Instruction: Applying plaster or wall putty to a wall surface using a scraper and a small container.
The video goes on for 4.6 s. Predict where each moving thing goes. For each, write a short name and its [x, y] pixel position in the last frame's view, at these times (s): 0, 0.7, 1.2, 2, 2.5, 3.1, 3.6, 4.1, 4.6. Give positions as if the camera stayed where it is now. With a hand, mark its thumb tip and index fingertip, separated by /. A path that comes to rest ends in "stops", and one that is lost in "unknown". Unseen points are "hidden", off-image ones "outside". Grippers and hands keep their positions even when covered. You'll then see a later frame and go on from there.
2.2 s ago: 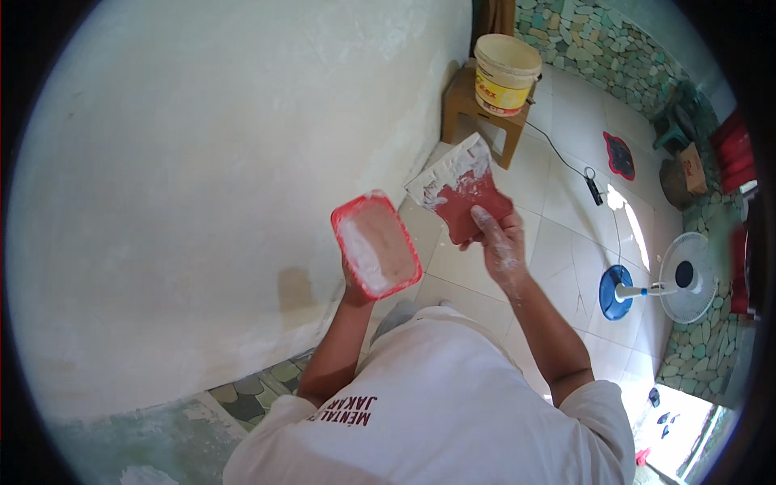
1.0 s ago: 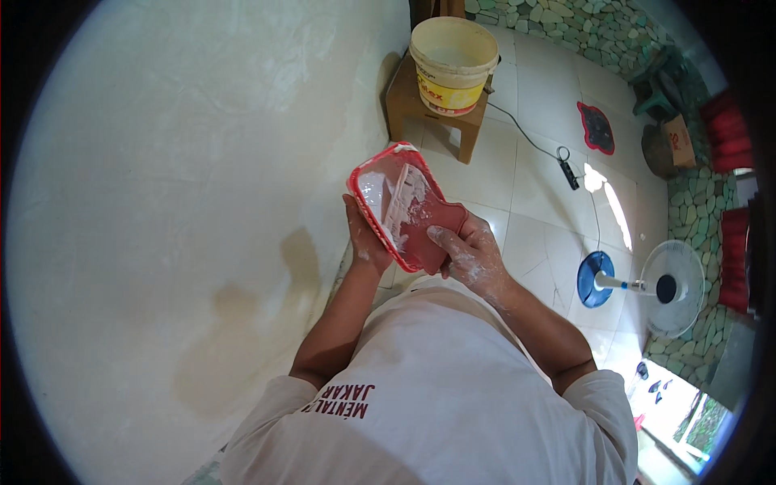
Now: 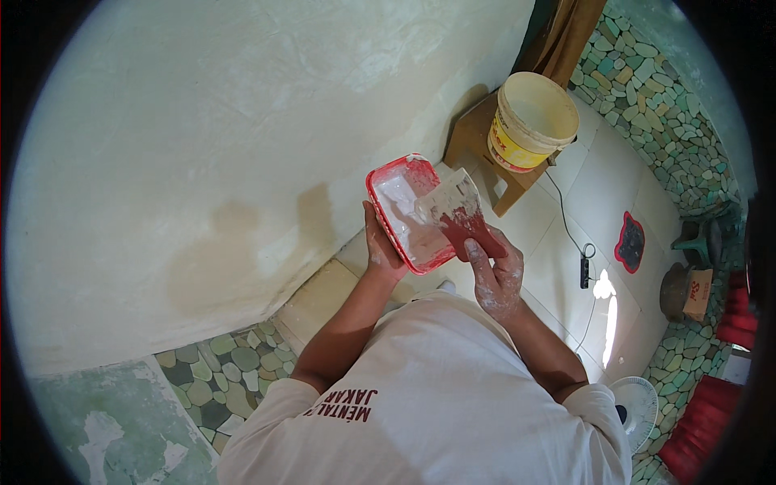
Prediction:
red plastic putty container: [419, 208] [415, 215] [414, 215] [402, 215] [379, 226] [303, 294] [278, 287] [278, 281] [286, 280]
red plastic putty scraper: [458, 215] [458, 220] [455, 223] [449, 233] [425, 252] [351, 305] [290, 337] [283, 334] [301, 314]
right hand: [469, 244]/[467, 224] [469, 252]/[469, 232] [466, 254]/[468, 235] [469, 243]/[464, 234] [446, 259]/[437, 255] [368, 324]/[363, 305] [299, 358]/[301, 346] [289, 359]/[290, 345] [318, 326]/[314, 318]

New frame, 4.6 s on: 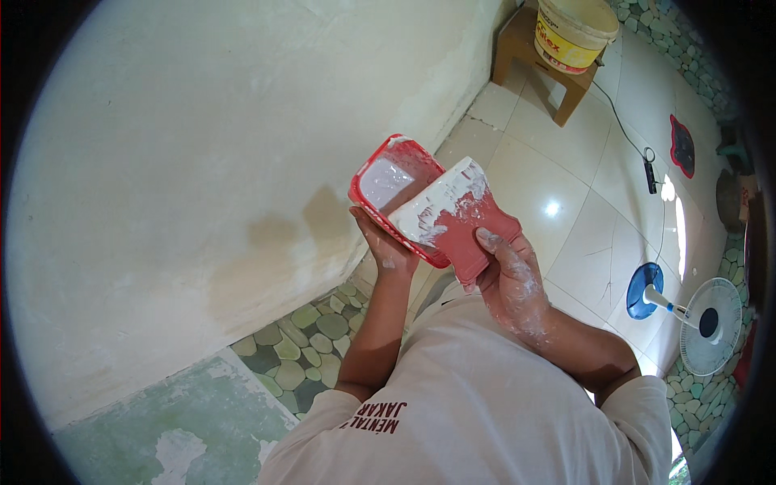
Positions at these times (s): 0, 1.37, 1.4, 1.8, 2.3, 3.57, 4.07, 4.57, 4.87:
red plastic putty container: [399, 194] [360, 268] [360, 267] [362, 268] hidden hidden hidden hidden [357, 288]
red plastic putty scraper: [455, 219] [431, 137] [425, 134] [398, 149] [392, 123] [370, 166] [394, 134] [372, 174] [384, 171]
left hand: [347, 210]/[387, 174] [352, 250]/[390, 253] stops
right hand: [487, 228]/[472, 221] [426, 143]/[429, 136] [423, 140]/[427, 133] [397, 163]/[400, 153] [393, 137]/[394, 129] [377, 178]/[375, 167] [395, 147]/[395, 140] [377, 178]/[373, 171] [388, 175]/[384, 170]

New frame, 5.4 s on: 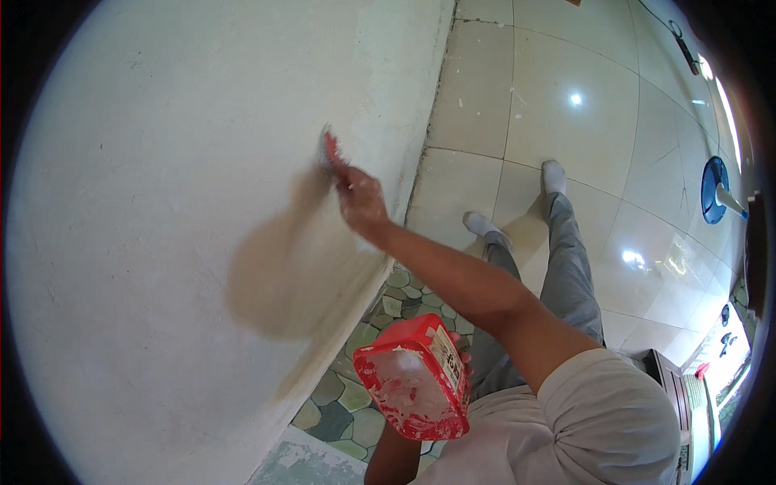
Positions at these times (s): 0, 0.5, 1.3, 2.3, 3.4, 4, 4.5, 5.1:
red plastic putty container: [413, 377] [413, 374] [443, 327] [444, 336] [444, 319] [405, 412] [314, 391] [268, 355]
red plastic putty scraper: [332, 154] [376, 155] [509, 263] hidden hidden hidden [646, 6] [547, 56]
left hand: [387, 354]/[449, 335] [383, 357]/[442, 330] [396, 333]/[426, 282] [373, 423]/[361, 292] [368, 365]/[372, 265] [365, 430]/[367, 349] [267, 385]/[274, 307] [218, 349]/[255, 265]
right hand: [343, 181]/[339, 164] [379, 177]/[375, 163] [600, 289]/[541, 226] unknown

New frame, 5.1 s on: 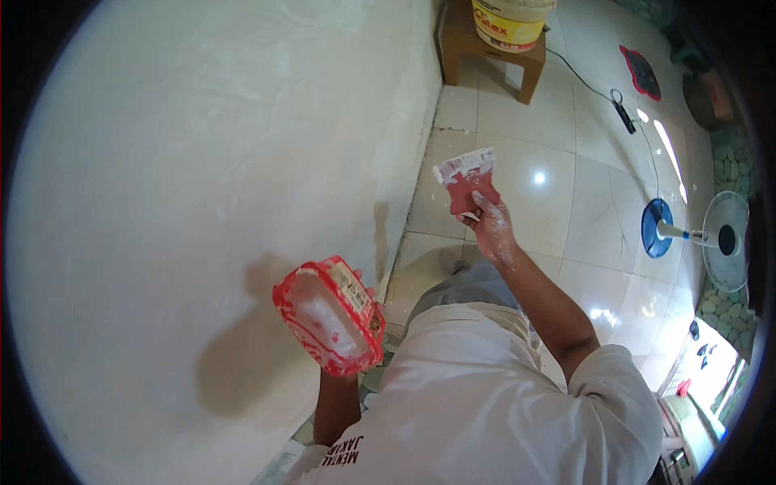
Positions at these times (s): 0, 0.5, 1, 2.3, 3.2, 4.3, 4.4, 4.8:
red plastic putty container: [330, 315] [349, 332] [350, 331] [351, 342] [353, 340] [350, 285] [346, 292] [338, 303]
red plastic putty scraper: [468, 181] [419, 177] [399, 193] [377, 161] [396, 184] [362, 331] [354, 342] [345, 361]
left hand: [303, 311]/[331, 272] [324, 340]/[359, 290] [331, 341]/[363, 293] [326, 346]/[369, 308] [335, 325]/[369, 296] [314, 313]/[309, 272] [318, 318]/[301, 282] [307, 323]/[296, 278]
right hand: [477, 192]/[472, 183] [410, 186]/[411, 179] [394, 206]/[395, 196] [383, 158]/[380, 159] [407, 184]/[399, 182] [399, 356]/[379, 334] [391, 360]/[370, 340] [376, 380]/[358, 358]

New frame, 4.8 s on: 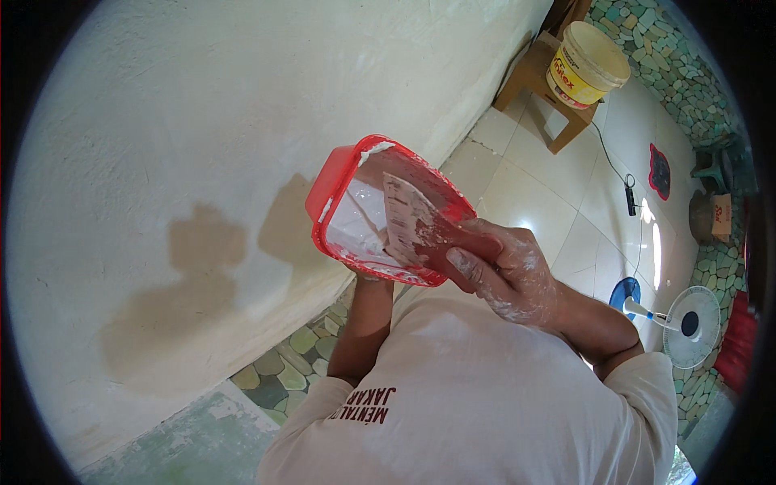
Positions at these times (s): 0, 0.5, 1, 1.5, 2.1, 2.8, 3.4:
red plastic putty container: [383, 211] [374, 211] [372, 209] [369, 219] hidden hidden [371, 206]
red plastic putty scraper: [430, 230] [427, 232] [441, 205] [482, 195] [406, 244] [429, 213] [550, 146]
left hand: [348, 215]/[346, 176] [330, 225]/[343, 178] [329, 236]/[347, 180] [329, 237]/[357, 189] unknown
right hand: [456, 259]/[447, 230] [453, 260]/[440, 250] [483, 218]/[462, 209] [515, 232]/[498, 209] [443, 279]/[430, 249] [465, 245]/[448, 221] [567, 167]/[558, 155]

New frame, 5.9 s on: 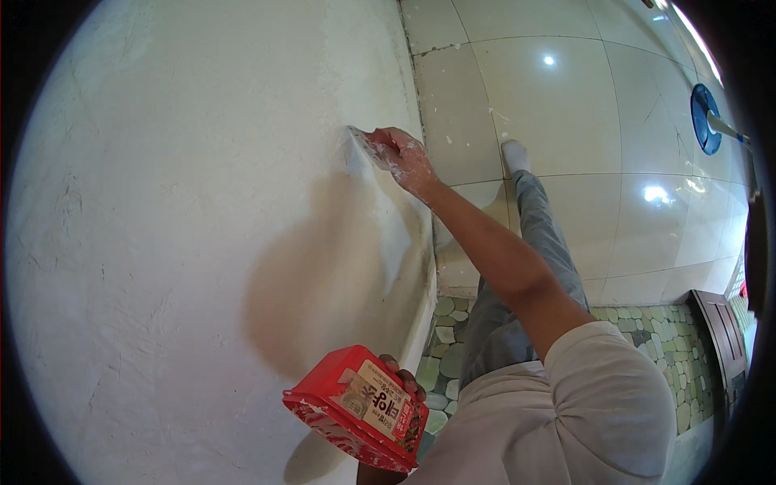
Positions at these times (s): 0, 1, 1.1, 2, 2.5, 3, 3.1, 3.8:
red plastic putty scraper: [370, 144] [369, 146] [371, 133] [362, 129] [325, 202] [347, 135] [332, 148] [314, 162]
right hand: [381, 147]/[378, 134] [384, 164]/[377, 151] [383, 142]/[378, 129] [375, 141]/[370, 128] [345, 219]/[335, 206] [359, 142]/[353, 131] [349, 161]/[341, 149] [328, 173]/[320, 157]

